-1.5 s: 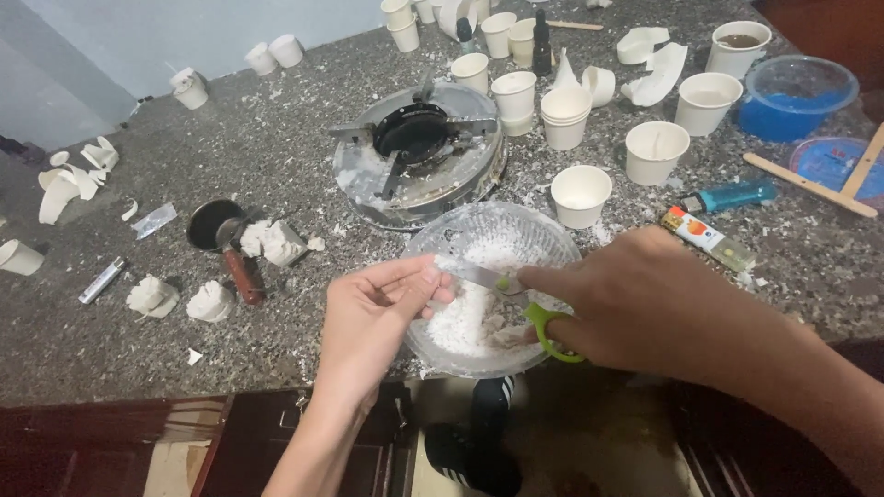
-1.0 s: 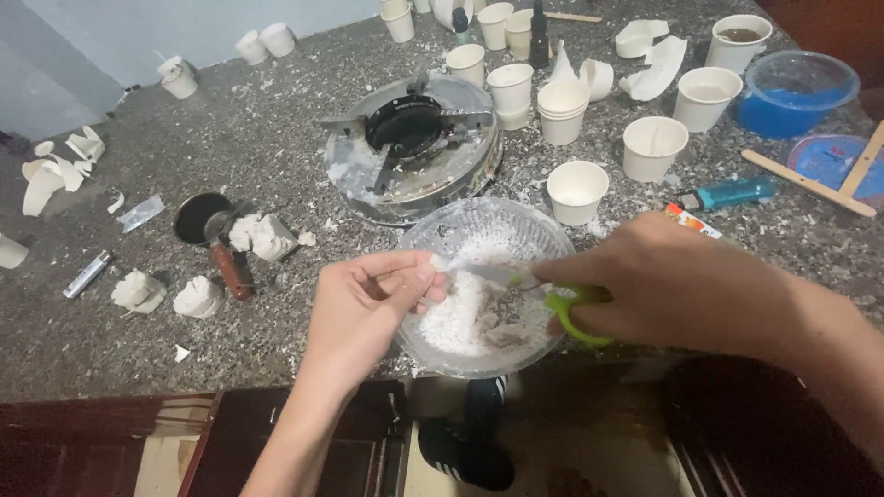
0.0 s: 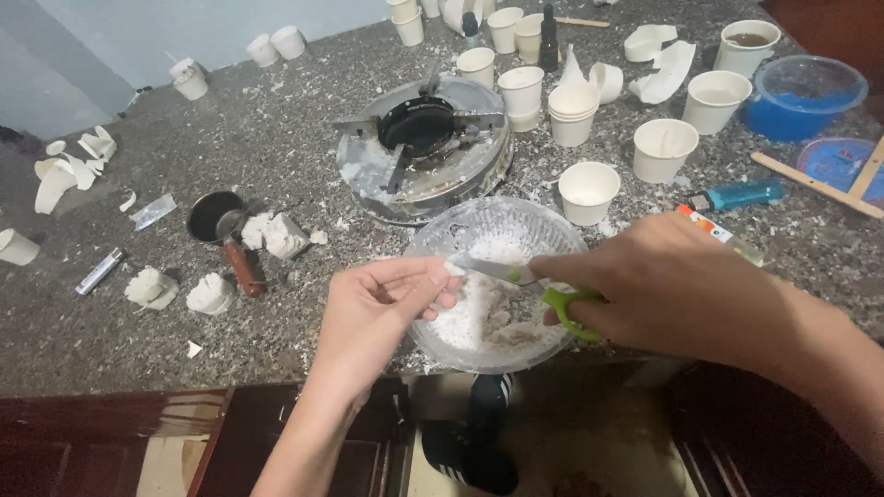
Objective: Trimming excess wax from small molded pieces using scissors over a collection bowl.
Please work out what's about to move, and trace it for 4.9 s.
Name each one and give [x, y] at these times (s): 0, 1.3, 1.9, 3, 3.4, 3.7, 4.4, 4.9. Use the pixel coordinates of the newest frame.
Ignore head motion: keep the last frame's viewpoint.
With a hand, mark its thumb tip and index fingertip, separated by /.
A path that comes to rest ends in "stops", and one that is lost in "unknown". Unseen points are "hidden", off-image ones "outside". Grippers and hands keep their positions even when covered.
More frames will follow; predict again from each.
green-handled scissors: [536, 283] [552, 278] [542, 276] [580, 267] [581, 246] [571, 229] [541, 266] [562, 232]
small white wax piece: [452, 268] [432, 248] [452, 259] hidden hidden [492, 269] [448, 250] [468, 259]
left hand: [446, 275]/[453, 266] [427, 258]/[434, 251] [446, 269]/[455, 259] [496, 295]/[502, 286] [512, 303]/[503, 279] [498, 278]/[502, 267] [442, 263]/[455, 236] [509, 322]/[504, 323]
right hand: [557, 302]/[539, 278] [587, 290]/[549, 283] [565, 297]/[543, 276] [631, 287]/[612, 309] [617, 277]/[579, 241] [595, 265]/[567, 233] [574, 282]/[531, 260] [578, 263]/[573, 271]

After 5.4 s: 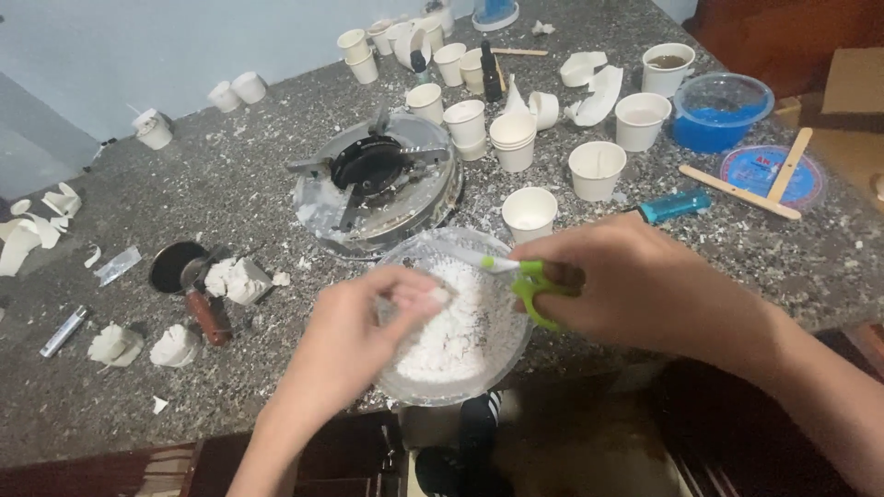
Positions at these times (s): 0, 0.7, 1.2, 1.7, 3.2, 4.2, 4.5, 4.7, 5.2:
green-handled scissors: [511, 269] [492, 299] [494, 297] [492, 301] [516, 301] [499, 309] [505, 307] stops
small white wax piece: [439, 295] [404, 279] [397, 282] [409, 279] [411, 291] [413, 288] [419, 290] stops
left hand: [441, 310]/[444, 292] [403, 297]/[422, 287] [392, 291]/[414, 293] [409, 296]/[424, 287] [407, 301]/[425, 294] [413, 302]/[421, 290] [419, 303]/[426, 294] [411, 302]/[413, 294] [417, 298]/[418, 283]
right hand: [534, 294]/[551, 326] [521, 318]/[489, 290] [525, 325]/[500, 291] [523, 318]/[485, 299] [551, 307]/[510, 301] [529, 340]/[507, 317] [541, 320]/[498, 306] [552, 308]/[504, 305] [541, 333]/[508, 306]

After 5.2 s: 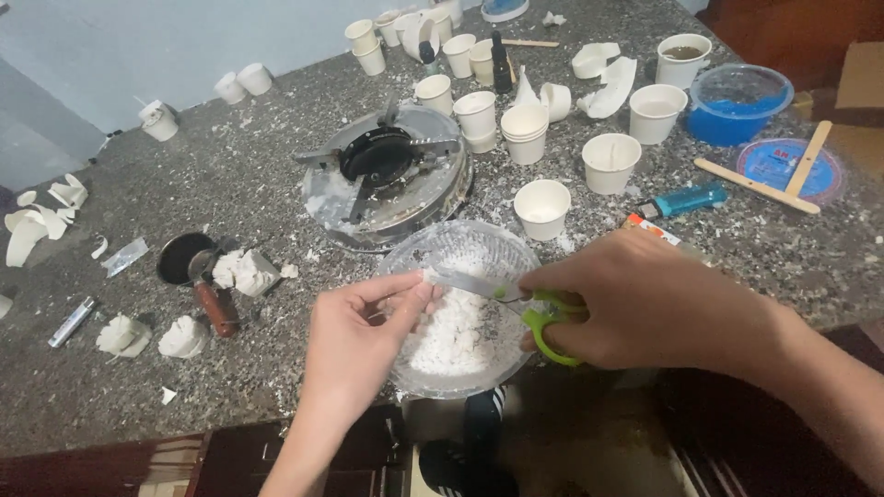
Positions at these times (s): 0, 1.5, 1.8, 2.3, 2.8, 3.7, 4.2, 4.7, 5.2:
green-handled scissors: [518, 300] [514, 298] [515, 298] [512, 303] [519, 298] [505, 316] [501, 315] [510, 301] [505, 313]
small white wax piece: [430, 276] [423, 288] [410, 279] [427, 280] [425, 286] [417, 293] [413, 293] [415, 283] [421, 285]
left hand: [428, 290]/[428, 275] [421, 303]/[424, 283] [407, 295]/[413, 276] [426, 295]/[433, 281] [423, 303]/[431, 285] [417, 306]/[422, 296] [418, 300]/[426, 302] [413, 303]/[415, 279] [423, 304]/[424, 284]
right hand: [553, 326]/[519, 300] [548, 309]/[515, 301] [546, 316]/[517, 307] [555, 327]/[510, 298] [565, 315]/[535, 302] [545, 338]/[511, 297] [524, 339]/[520, 301] [539, 332]/[510, 302] [547, 340]/[507, 303]

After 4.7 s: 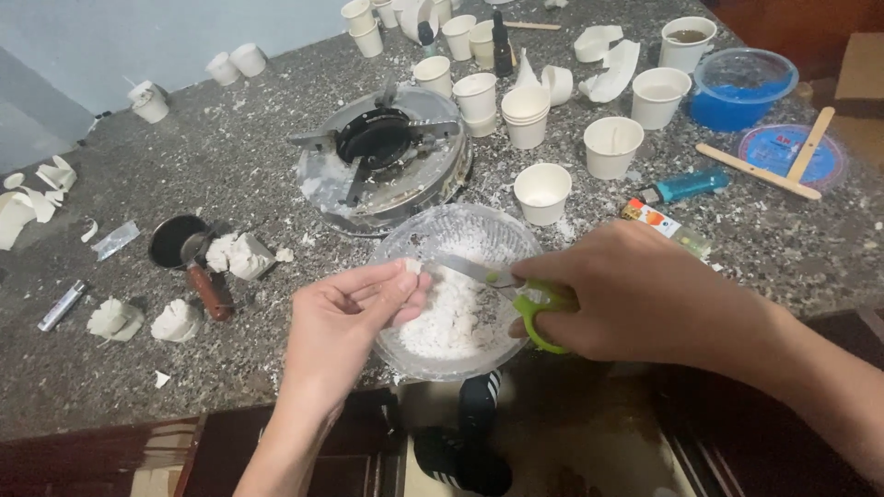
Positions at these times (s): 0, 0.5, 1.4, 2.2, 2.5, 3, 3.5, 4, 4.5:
green-handled scissors: [510, 286] [504, 299] [500, 290] [500, 294] stops
right hand: [538, 317]/[509, 287] [546, 325]/[506, 288] [531, 321]/[501, 288] [535, 319]/[510, 289] [529, 329]/[501, 291] [535, 328]/[504, 292] [528, 321]/[507, 292] [528, 332]/[502, 299] [528, 317]/[513, 291]

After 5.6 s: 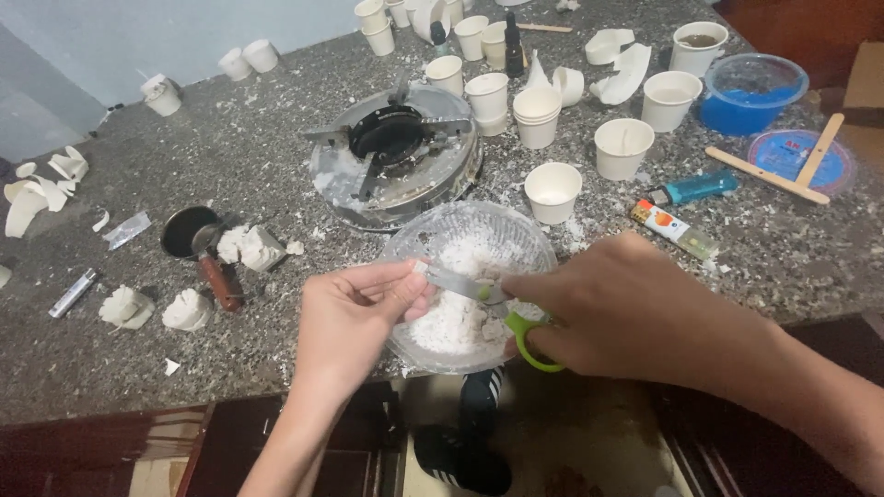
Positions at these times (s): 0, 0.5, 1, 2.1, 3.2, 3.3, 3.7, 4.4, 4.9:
right hand: [541, 330]/[512, 294] [506, 343]/[488, 294] [535, 325]/[493, 286] [518, 342]/[504, 293] [518, 322]/[493, 276] [522, 325]/[498, 280] [519, 334]/[498, 296] [527, 328]/[497, 284] [532, 315]/[517, 302]

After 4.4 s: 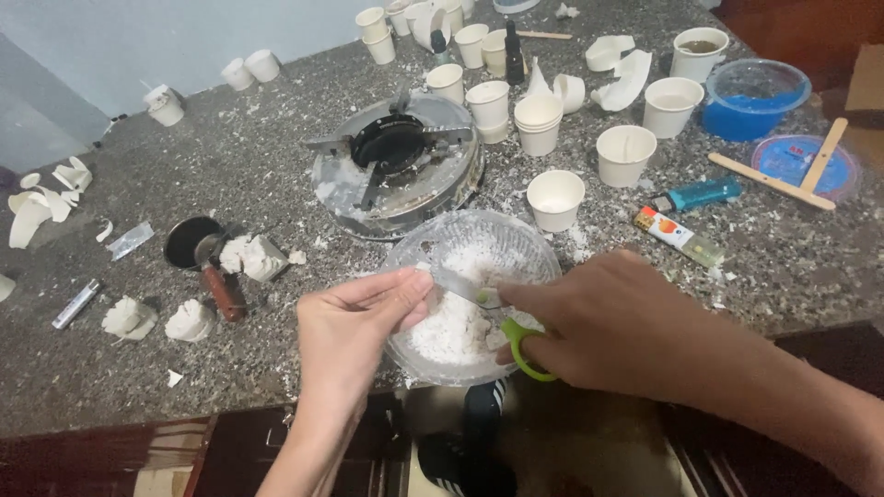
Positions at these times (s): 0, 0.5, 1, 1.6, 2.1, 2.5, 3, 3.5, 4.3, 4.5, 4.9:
green-handled scissors: [499, 308] [508, 301] [503, 289] [491, 304] [495, 305] [512, 279] [494, 295] [492, 302] [505, 290] [501, 296] [501, 307]
left hand: [427, 285]/[418, 269] [429, 287]/[422, 271] [412, 282]/[416, 263] [417, 285]/[419, 270] [421, 283]/[420, 267] [427, 277]/[426, 265] [414, 279]/[414, 261] [416, 282]/[414, 264] [412, 272]/[418, 261] [414, 271]/[422, 260] [424, 281]/[427, 265]
right hand: [531, 337]/[501, 292] [537, 323]/[521, 311] [511, 326]/[501, 293] [518, 337]/[492, 299] [520, 333]/[507, 304] [541, 294]/[518, 301] [526, 324]/[493, 289] [524, 327]/[489, 288] [513, 331]/[506, 284] [515, 336]/[503, 288] [530, 335]/[496, 295]

